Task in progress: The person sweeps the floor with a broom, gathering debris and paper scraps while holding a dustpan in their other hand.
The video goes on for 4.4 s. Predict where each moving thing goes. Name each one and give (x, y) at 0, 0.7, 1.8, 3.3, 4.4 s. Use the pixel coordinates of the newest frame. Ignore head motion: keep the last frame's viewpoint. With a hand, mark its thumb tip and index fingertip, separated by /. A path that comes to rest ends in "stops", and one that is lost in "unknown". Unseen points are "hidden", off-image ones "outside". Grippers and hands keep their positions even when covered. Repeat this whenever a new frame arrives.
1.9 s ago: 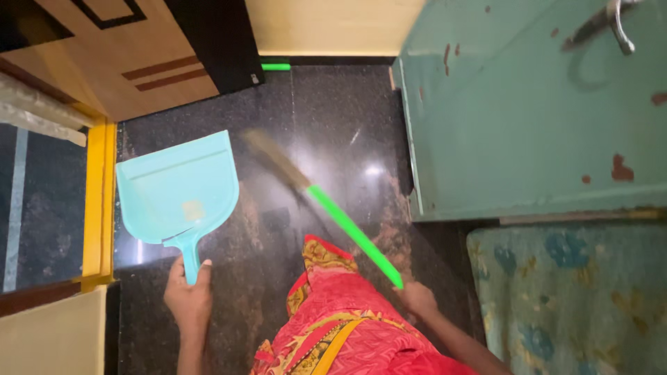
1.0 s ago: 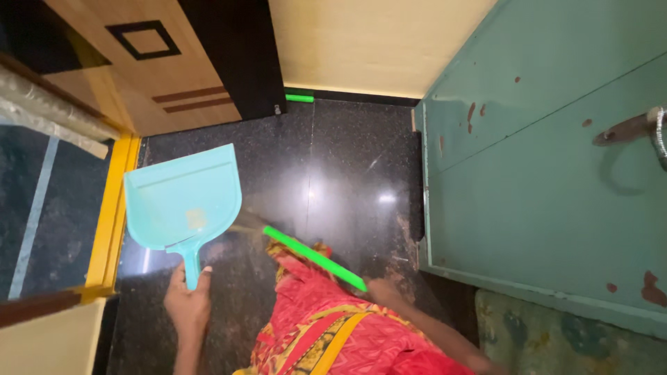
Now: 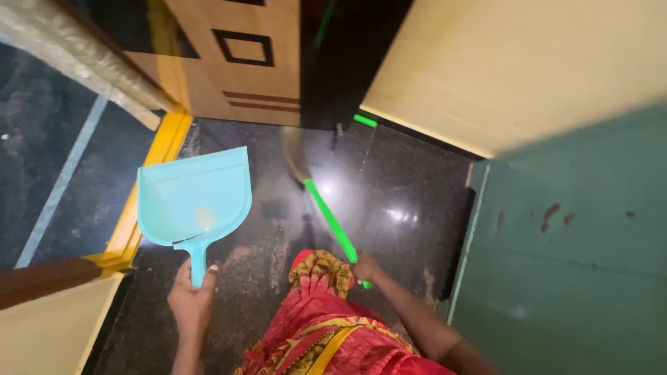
light blue plastic dustpan: (195, 203) (105, 261) (142, 294) (251, 350) outside
grass broom with green handle: (319, 200) (289, 172) (254, 150) (306, 221) (300, 241)
left hand: (213, 268)/(201, 258) (163, 302)/(146, 307) (213, 305)/(201, 318) (315, 325)/(308, 341) (342, 366)/(339, 370)
right hand: (347, 263)/(355, 269) (324, 222)/(327, 225) (353, 176)/(345, 168) (366, 146)/(351, 142) (318, 167)/(312, 166)

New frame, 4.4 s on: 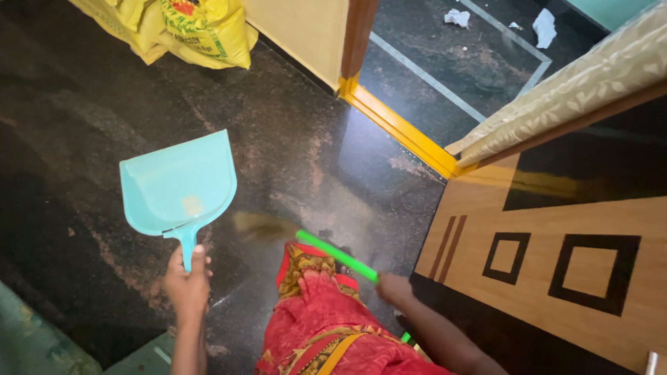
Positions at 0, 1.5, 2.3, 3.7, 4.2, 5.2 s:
light blue plastic dustpan: (179, 192) (58, 236) outside outside outside outside
grass broom with green handle: (313, 242) (284, 198) (280, 177) (107, 205) (170, 109) (174, 55)
left hand: (199, 247)/(197, 242) (98, 286)/(102, 287) (36, 301)/(41, 298) outside outside outside
right hand: (375, 284)/(378, 279) (333, 278)/(340, 273) (299, 235)/(309, 241) (184, 206)/(186, 195) (183, 157)/(200, 159) (192, 100)/(203, 106)

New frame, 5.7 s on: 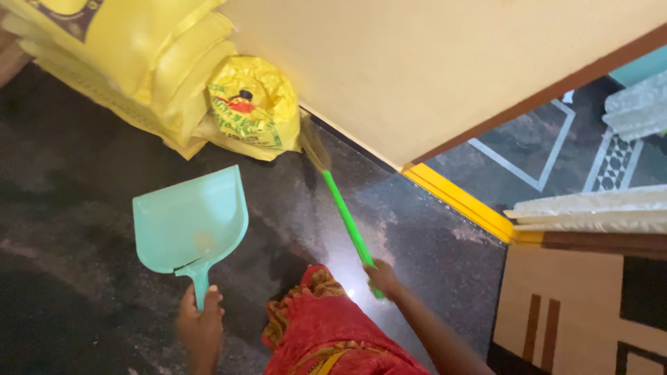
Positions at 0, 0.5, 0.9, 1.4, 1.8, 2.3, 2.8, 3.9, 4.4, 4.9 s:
light blue plastic dustpan: (192, 227) (244, 209) (259, 238) (264, 271) (328, 262) (376, 251) (408, 251) (412, 259) (409, 261) (402, 263)
grass broom with green handle: (337, 195) (410, 244) (366, 257) (437, 294) (450, 328) (490, 319) (478, 287) (481, 274) (498, 285) (481, 277)
left hand: (213, 287)/(206, 283) (252, 271)/(249, 265) (256, 310)/(250, 297) (259, 338)/(253, 324) (312, 332)/(307, 315) (369, 317)/(361, 304) (403, 312)/(391, 299) (410, 321)/(398, 309) (408, 323)/(397, 310) (401, 325)/(390, 313)
right hand: (363, 263)/(362, 266) (427, 321)/(427, 333) (391, 330)/(397, 327) outside outside outside (472, 374)/outside (471, 340)/(470, 345) (487, 361)/(488, 373) (469, 345)/(469, 348)

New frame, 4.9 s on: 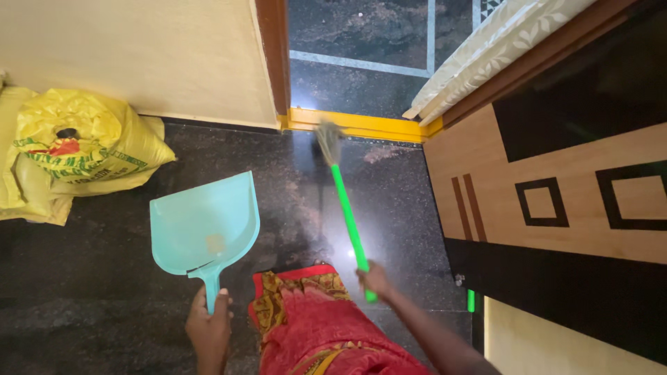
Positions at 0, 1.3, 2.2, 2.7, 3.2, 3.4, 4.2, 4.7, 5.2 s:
light blue plastic dustpan: (205, 230) (182, 251) (129, 308) (133, 312) (173, 265) (193, 254) (232, 209) (175, 209) (183, 204)
grass broom with green handle: (343, 197) (319, 209) (222, 215) (258, 208) (376, 227) (356, 202) (394, 191) (359, 203) (346, 182)
left hand: (223, 292)/(218, 284) (201, 314)/(196, 306) (156, 364)/(153, 359) (158, 368)/(154, 363) (187, 327)/(182, 320) (204, 315)/(197, 307) (244, 274)/(238, 264) (206, 276)/(198, 267) (204, 266)/(199, 259)
right hand: (353, 267)/(356, 269) (335, 280)/(340, 282) (261, 280)/(264, 278) (275, 260)/(284, 261) (360, 283)/(361, 293) (347, 244)/(347, 250) (409, 263)/(415, 258) (411, 253)/(411, 250) (361, 234)/(369, 245)

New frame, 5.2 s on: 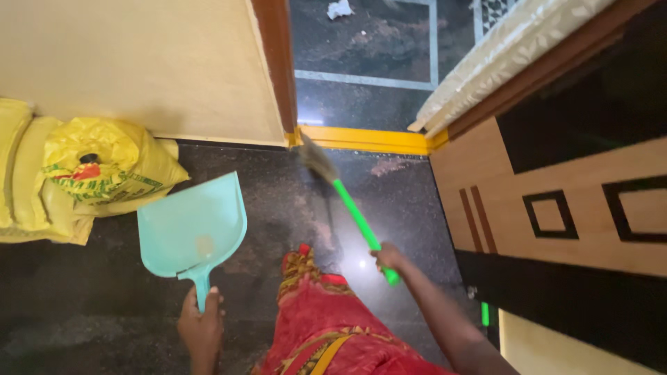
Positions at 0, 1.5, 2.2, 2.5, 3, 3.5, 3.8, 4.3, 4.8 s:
light blue plastic dustpan: (193, 231) (217, 158) (245, 154) (267, 154) (276, 159) (281, 154) (288, 152) (281, 154) (282, 154)
grass broom with green handle: (348, 201) (403, 237) (355, 210) (415, 220) (436, 251) (441, 205) (431, 191) (416, 191) (415, 200)
left hand: (213, 290)/(208, 284) (214, 215)/(213, 209) (233, 205)/(233, 200) (254, 206)/(253, 201) (264, 210)/(258, 204) (272, 206)/(264, 201) (279, 202)/(273, 197) stops
right hand: (365, 252)/(373, 262) (376, 315)/(383, 323) (365, 285)/(369, 279) (395, 300)/(409, 293) (398, 265)/(397, 273) (421, 273)/(434, 269) (428, 257)/(431, 260) (410, 252)/(410, 258) (411, 258)/(413, 259)

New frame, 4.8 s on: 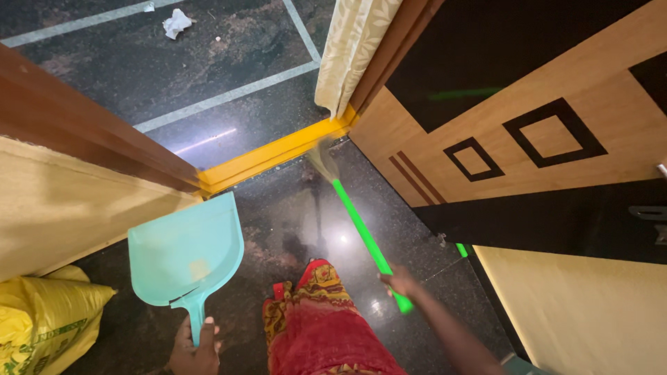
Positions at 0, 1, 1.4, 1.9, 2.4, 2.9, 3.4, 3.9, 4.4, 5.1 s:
light blue plastic dustpan: (187, 256) (178, 260) (160, 272) (156, 279) (143, 298) (113, 314) (85, 339) outside outside outside
grass broom with green handle: (352, 211) (344, 196) (332, 222) (292, 248) (345, 249) (292, 278) (312, 231) (285, 264) (261, 340) (130, 322)
left hand: (208, 318)/(201, 310) (202, 323)/(194, 320) (190, 332)/(181, 326) (184, 343)/(175, 335) (172, 363)/(167, 352) outside/(145, 368) outside outside outside outside
right hand: (375, 274)/(378, 269) (378, 254)/(379, 246) (339, 290)/(341, 285) (350, 319)/(351, 290) (362, 318)/(361, 311) (379, 345)/(380, 327) (360, 301)/(369, 287) (356, 296)/(359, 285) (351, 334)/(340, 322) (185, 345)/(190, 322)

